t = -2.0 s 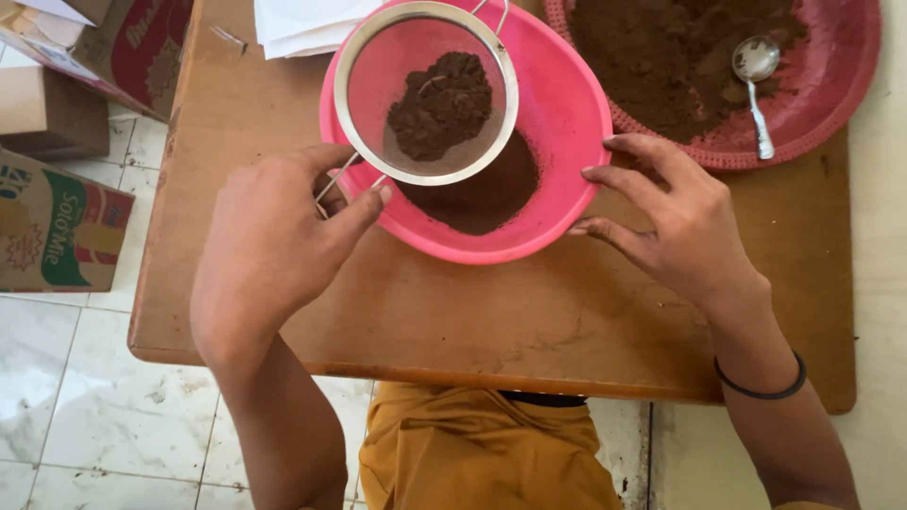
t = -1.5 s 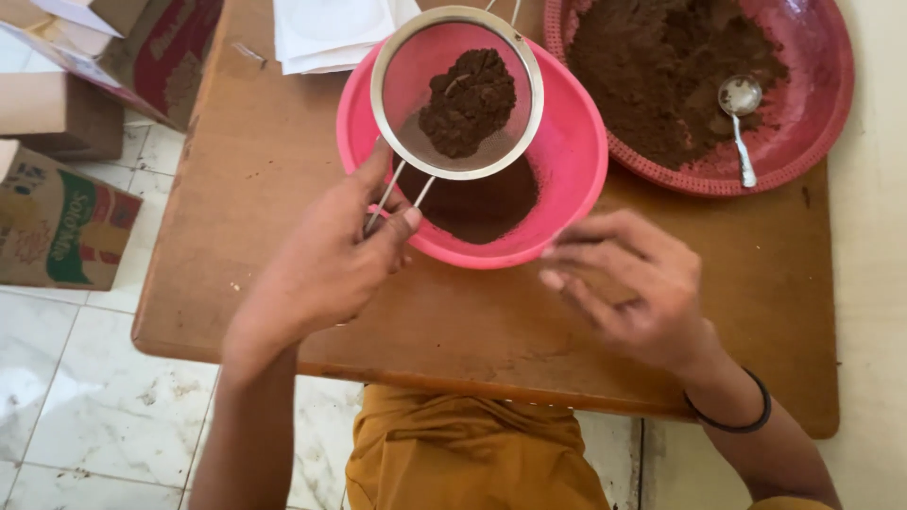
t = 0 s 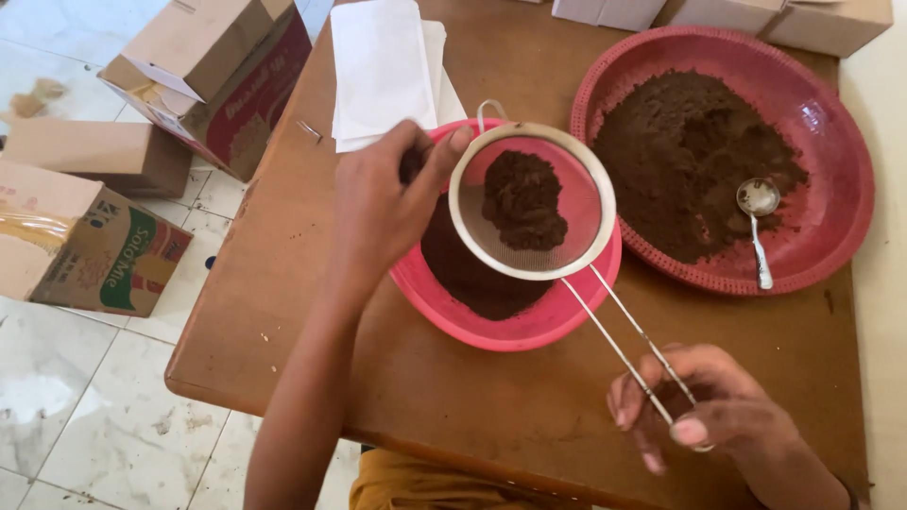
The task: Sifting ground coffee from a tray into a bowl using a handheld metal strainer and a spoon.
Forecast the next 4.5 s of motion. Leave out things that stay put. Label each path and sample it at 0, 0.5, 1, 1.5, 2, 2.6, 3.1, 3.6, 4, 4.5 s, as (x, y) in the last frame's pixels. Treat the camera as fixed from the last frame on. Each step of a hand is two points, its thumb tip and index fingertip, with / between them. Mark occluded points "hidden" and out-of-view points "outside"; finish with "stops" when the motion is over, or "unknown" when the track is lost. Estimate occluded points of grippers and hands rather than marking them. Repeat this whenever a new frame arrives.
metal mesh strainer with wire handle: (533, 203) (506, 203) (482, 152) (480, 166) (491, 176) (487, 176) (487, 180) (502, 170) stops
left hand: (464, 135)/(414, 181) (439, 140)/(408, 181) (389, 145)/(381, 190) (408, 169)/(396, 204) (456, 175)/(425, 129) (445, 168)/(421, 88) (434, 162)/(420, 89) (447, 176)/(419, 89) (450, 174)/(422, 91) (457, 177)/(429, 94)
right hand: (676, 431)/(629, 425) (742, 341)/(692, 347) (691, 108)/(625, 164) (597, 98)/(578, 116) (619, 111)/(594, 130) (592, 118)/(575, 139) (580, 131)/(565, 147) (595, 120)/(580, 136) stops

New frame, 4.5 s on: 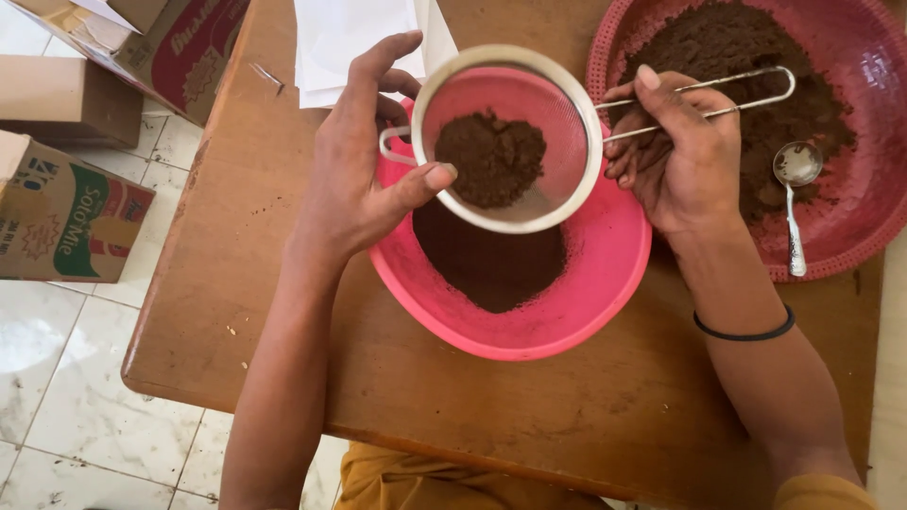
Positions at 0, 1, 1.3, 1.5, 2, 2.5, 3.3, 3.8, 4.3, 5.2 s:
metal mesh strainer with wire handle: (507, 139) (497, 143) (497, 153) (502, 157) (510, 153) (511, 155) (513, 154) (511, 160) (512, 149) (494, 150)
right hand: (635, 73)/(608, 98) (610, 61)/(598, 92) (618, 69)/(597, 104) (626, 80)/(603, 108) (643, 75)/(613, 107) (639, 79)/(610, 106) (642, 80)/(613, 107) (644, 77)/(611, 108) (647, 72)/(615, 104) (629, 78)/(597, 108)

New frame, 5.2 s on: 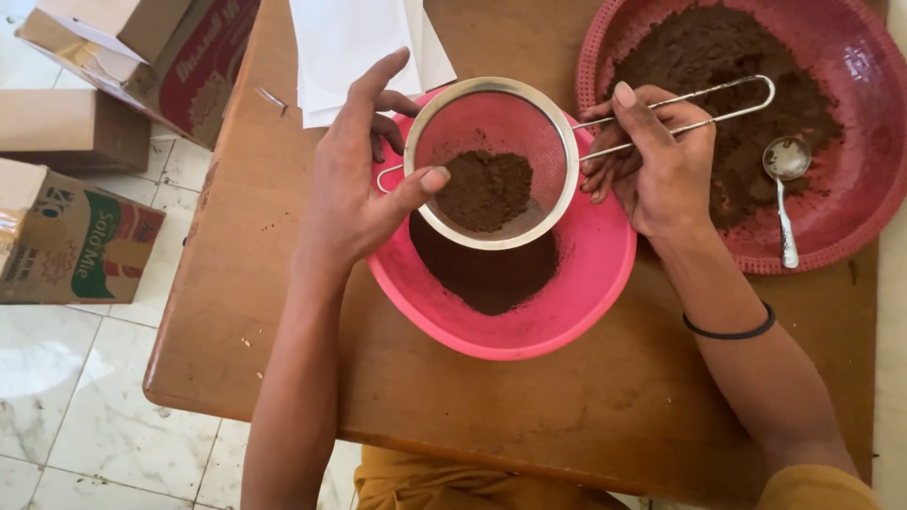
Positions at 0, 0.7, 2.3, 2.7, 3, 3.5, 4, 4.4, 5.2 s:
metal mesh strainer with wire handle: (492, 163) (498, 150) (497, 171) (498, 185) (506, 197) (500, 146) (502, 152) (498, 158) (508, 146)
right hand: (616, 90)/(588, 118) (623, 87)/(595, 119) (623, 99)/(597, 131) (631, 114)/(603, 143) (642, 121)/(615, 151) (641, 54)/(614, 92) (647, 88)/(619, 124) (639, 91)/(604, 129) (644, 90)/(633, 122)

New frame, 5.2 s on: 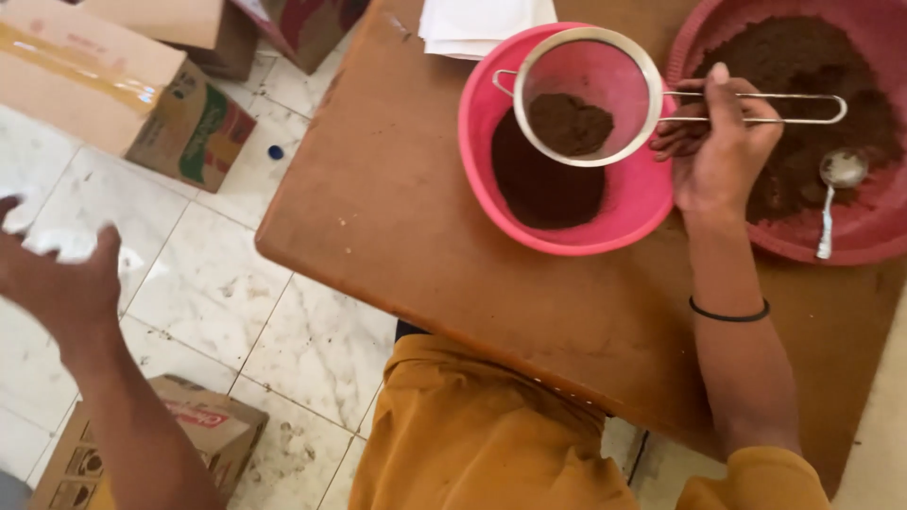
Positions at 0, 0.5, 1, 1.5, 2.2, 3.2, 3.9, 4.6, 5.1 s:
metal mesh strainer with wire handle: (588, 98) (592, 80) (576, 103) (580, 65) (580, 71) (576, 75) (574, 74) (579, 64) (581, 58)
left hand: (101, 226)/(22, 213) (224, 271)/(137, 244) (311, 95)/(230, 32) (553, 44)/outside (541, 85)/outside (544, 88)/outside (542, 82)/outside (540, 79)/outside (538, 74)/outside
right hand: (714, 68)/(698, 94) (716, 62)/(684, 83) (708, 44)/(676, 73) outside/(676, 42) (715, 3)/(667, 46) (711, 5)/(662, 49) (712, 15)/(663, 49) (715, 11)/(667, 49) (713, 12)/(670, 46)

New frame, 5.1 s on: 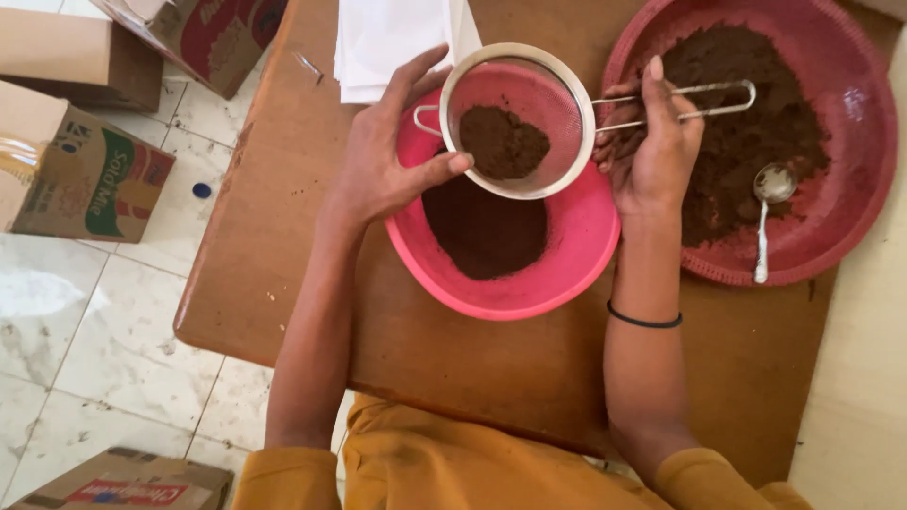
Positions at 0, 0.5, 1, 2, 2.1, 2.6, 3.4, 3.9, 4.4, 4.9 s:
metal mesh strainer with wire handle: (517, 122) (513, 136) (517, 140) (518, 135) (519, 141) (517, 145) (518, 142) (519, 145) (515, 129) (513, 133)

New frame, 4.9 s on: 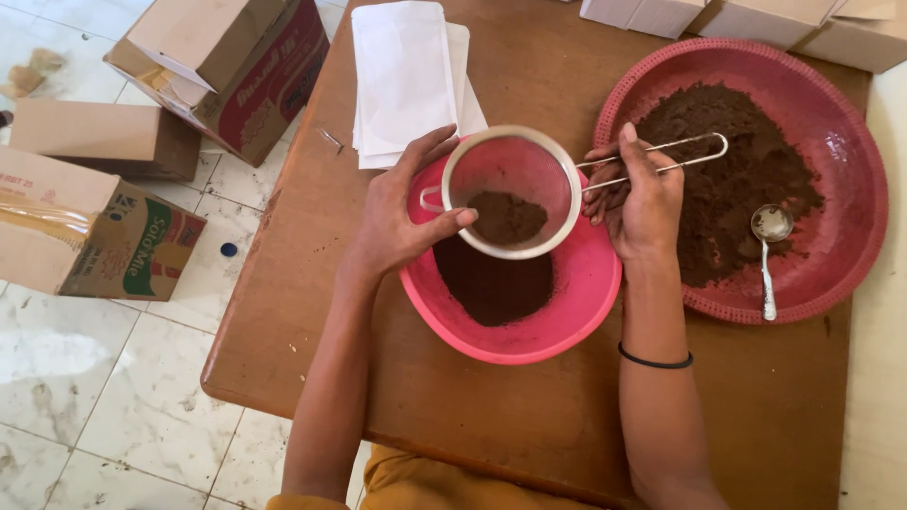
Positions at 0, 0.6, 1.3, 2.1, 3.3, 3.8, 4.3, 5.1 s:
metal mesh strainer with wire handle: (512, 193) (516, 198) (516, 193) (519, 189) (511, 208) (511, 214) (513, 201) (513, 201)
left hand: (477, 225)/(452, 128) (476, 218)/(450, 133) (476, 220)/(450, 135) (478, 220)/(454, 134) (478, 220)/(454, 146) (479, 225)/(454, 151) stops

